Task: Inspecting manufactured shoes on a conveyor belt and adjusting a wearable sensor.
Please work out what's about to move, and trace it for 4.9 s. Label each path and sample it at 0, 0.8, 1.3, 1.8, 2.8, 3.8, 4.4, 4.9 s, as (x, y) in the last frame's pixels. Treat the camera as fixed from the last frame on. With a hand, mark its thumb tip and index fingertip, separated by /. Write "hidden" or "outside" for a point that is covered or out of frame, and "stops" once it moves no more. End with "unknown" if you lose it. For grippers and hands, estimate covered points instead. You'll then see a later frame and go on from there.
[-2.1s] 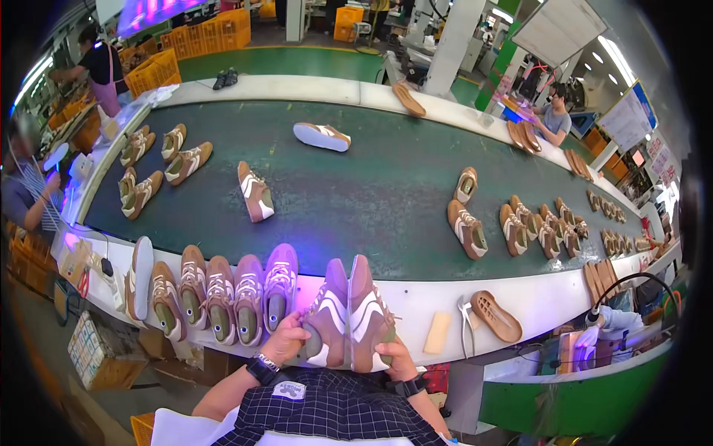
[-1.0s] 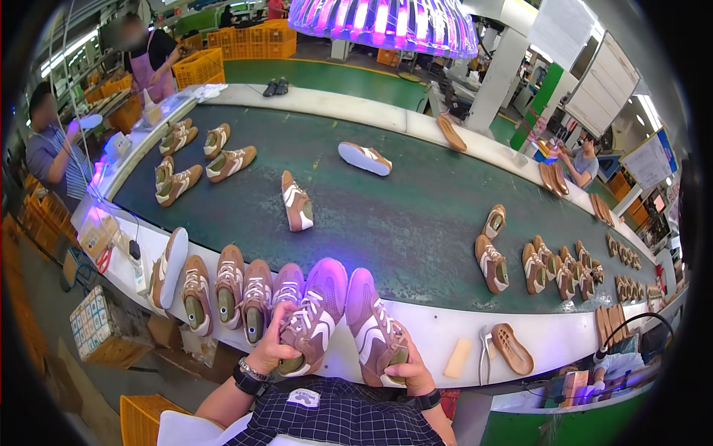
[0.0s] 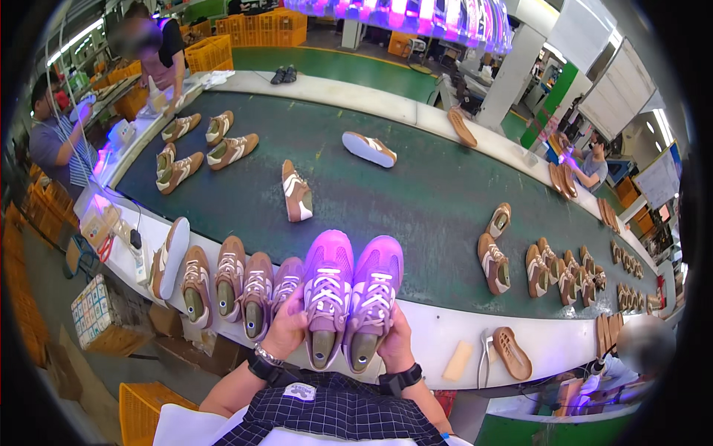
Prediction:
brown sneaker with white stripes: (328, 297) (332, 311) (323, 294) (325, 298) (338, 300) (332, 216) stops
brown sneaker with white stripes: (373, 301) (378, 320) (412, 310) (413, 315) (417, 326) (426, 170) stops
brown sneaker with white stripes: (494, 264) (494, 264) (494, 264) (494, 264) (494, 264) (488, 264) (417, 266) (392, 284)
left hand: (308, 321)/(314, 280) (318, 310)/(329, 289) (305, 292)/(310, 278) (306, 295)/(314, 284) (324, 282)/(340, 277) (313, 291)/(315, 284) (387, 273)/(391, 276) (351, 297)/(357, 299)
right hand: (394, 308)/(376, 290) (401, 318)/(383, 303) (425, 311)/(424, 297) (426, 318)/(425, 304) (433, 329)/(425, 314) (474, 241)/(488, 238) (449, 255)/(444, 247) (480, 228)/(486, 231)

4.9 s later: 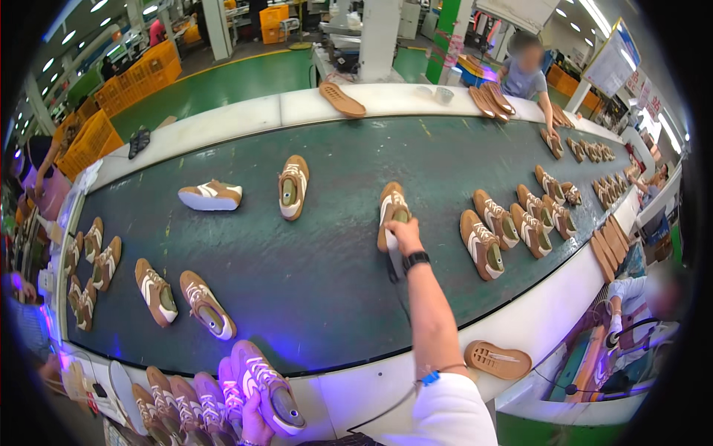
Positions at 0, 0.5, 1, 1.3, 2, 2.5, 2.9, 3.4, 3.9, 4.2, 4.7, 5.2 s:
brown sneaker with white stripes: (266, 386) (261, 423) outside outside (214, 442) (223, 435) (232, 433) (237, 429) (297, 405) (303, 399) (307, 391) (310, 392)
brown sneaker with white stripes: (392, 215) (317, 411) outside outside (315, 438) (324, 425) (330, 424) (346, 429) (346, 422) (357, 375) (354, 220) (354, 220)
left hand: (252, 391)/(264, 385) (247, 414)/(293, 417) outside outside/(258, 434) (212, 432)/(218, 411) (221, 427)/(227, 411) (228, 426)/(234, 409) (237, 429)/(240, 412) (306, 430)/(302, 406) (313, 429)/(298, 400) (309, 420)/(294, 393) (320, 408)/(290, 379)
right hand: (381, 225)/(394, 220) (350, 440)/(334, 396) outside/(325, 440) outside/(304, 430) (328, 427)/(325, 403) (338, 416)/(332, 395) (343, 415)/(340, 395) (355, 421)/(351, 400) (359, 421)/(344, 409) (361, 365)/(344, 358) (358, 305)/(369, 296) (390, 376)/(401, 361)

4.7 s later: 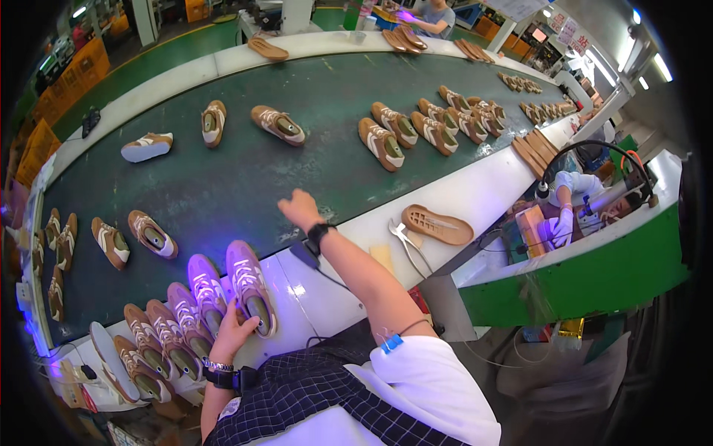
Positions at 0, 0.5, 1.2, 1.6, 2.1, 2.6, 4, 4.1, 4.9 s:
left hand: (258, 319)/(242, 298) (266, 304)/(233, 275) (259, 300)/(239, 279) (273, 294)/(250, 276) (207, 251)/(211, 252) (119, 204)/(129, 205) (186, 257)/(182, 247) (191, 255)/(188, 247) (260, 289)/(240, 274)
right hand: (286, 203)/(296, 198) (327, 269)/(334, 251) (320, 274)/(328, 252) (331, 276)/(337, 253) (328, 267)/(331, 242) (249, 423)/(244, 423) (217, 390)/(200, 351) (218, 385)/(203, 348) (368, 168)/(381, 155)

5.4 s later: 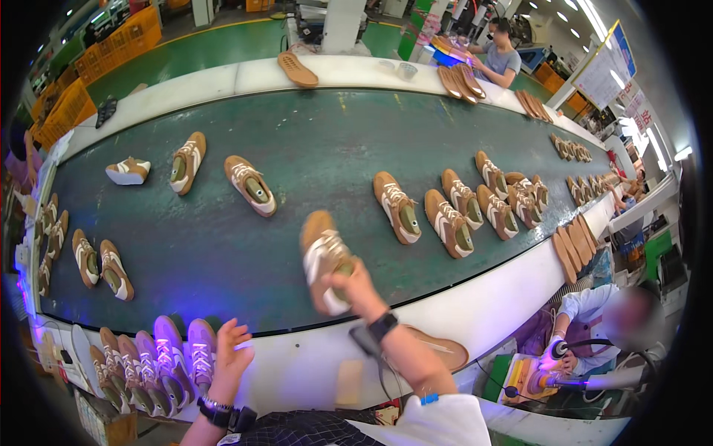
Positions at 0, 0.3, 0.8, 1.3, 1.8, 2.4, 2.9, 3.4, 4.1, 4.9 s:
brown sneaker with white stripes: (326, 262) (248, 337) (225, 330) (228, 405) (212, 429) (188, 429) (191, 424) (205, 406) (195, 403) (182, 382)
brown sneaker with white stripes: (397, 206) (397, 206) (397, 211) (363, 279) (320, 357) (256, 404) (242, 410) (252, 409) (243, 386) (276, 389)
left hand: (247, 349)/(237, 326) (231, 336)/(251, 325) (250, 348)/(216, 312) (249, 397)/(261, 380) (234, 429)/(245, 420) (163, 417)/(211, 405) (168, 416)/(216, 407) (182, 386)/(218, 385) (176, 397)/(196, 380) (167, 386)/(177, 371)
right hand: (327, 279)/(336, 260) (340, 269)/(349, 244) (397, 225)/(403, 209) (371, 299)/(368, 281) (331, 386)/(331, 354) (278, 440)/(267, 408) outside/(255, 407) (289, 445)/(268, 403) (267, 402)/(245, 375) (270, 401)/(272, 377)

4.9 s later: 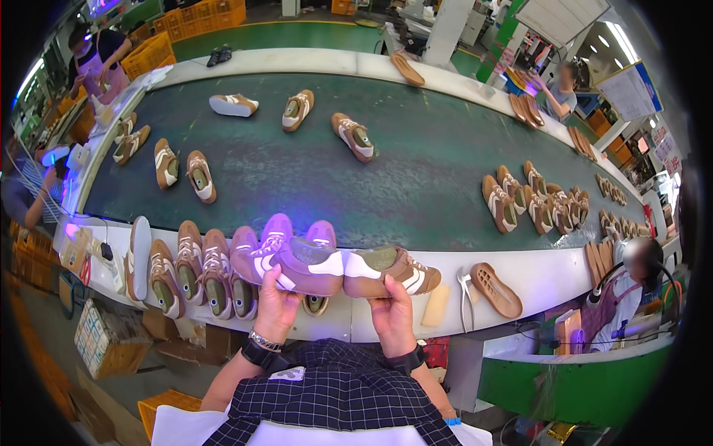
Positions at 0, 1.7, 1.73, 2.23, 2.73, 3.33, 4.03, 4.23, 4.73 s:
brown sneaker with white stripes: (292, 265) (287, 165) stops
brown sneaker with white stripes: (390, 273) (392, 154) (390, 145) (382, 121) stops
brown sneaker with white stripes: (498, 204) (498, 204) (498, 204) (494, 200) (449, 210) (439, 216) (442, 214) (431, 203) (396, 226)
left hand: (276, 265)/(285, 257) (294, 231)/(294, 227) (299, 236)/(300, 232) (374, 240)/(376, 237) (427, 218)/(425, 212) (421, 230)/(424, 215) (429, 242)/(431, 220) (422, 217)/(418, 219) (390, 223)/(401, 230)
right hand: (389, 279)/(387, 264) (425, 163)/(408, 159) (425, 151)/(410, 149) (496, 216)/(506, 210) (460, 230)/(462, 217) (447, 236)/(454, 218) (448, 228)/(450, 213) (444, 222)/(438, 209) (504, 201)/(513, 195)

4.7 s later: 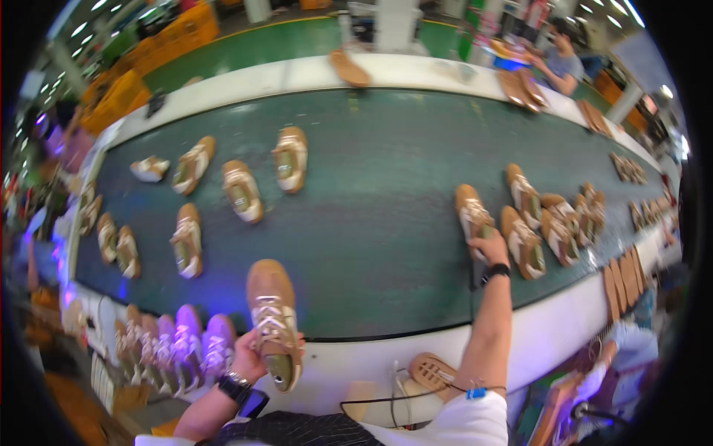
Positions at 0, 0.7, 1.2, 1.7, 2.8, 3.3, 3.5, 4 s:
brown sneaker with white stripes: (274, 322) (233, 370) (188, 388) (171, 380) (195, 373) (196, 370) (201, 369) (268, 390)
brown sneaker with white stripes: (476, 221) (285, 350) (213, 395) (248, 409) (279, 398) (301, 401) (307, 400) (330, 397)
left hand: (257, 326)/(285, 323) (220, 374)/(248, 363) (184, 391)/(205, 379) (170, 378)/(180, 361) (185, 372)/(198, 358) (195, 376)/(200, 359) (200, 377)/(204, 358) (236, 392)/(249, 392)
right hand: (470, 241)/(487, 227) (304, 396)/(303, 354) (233, 414)/(228, 385) (255, 415)/(252, 379) (281, 403)/(282, 379) (292, 407)/(300, 381) (297, 407)/(307, 380) (351, 400)/(322, 393)

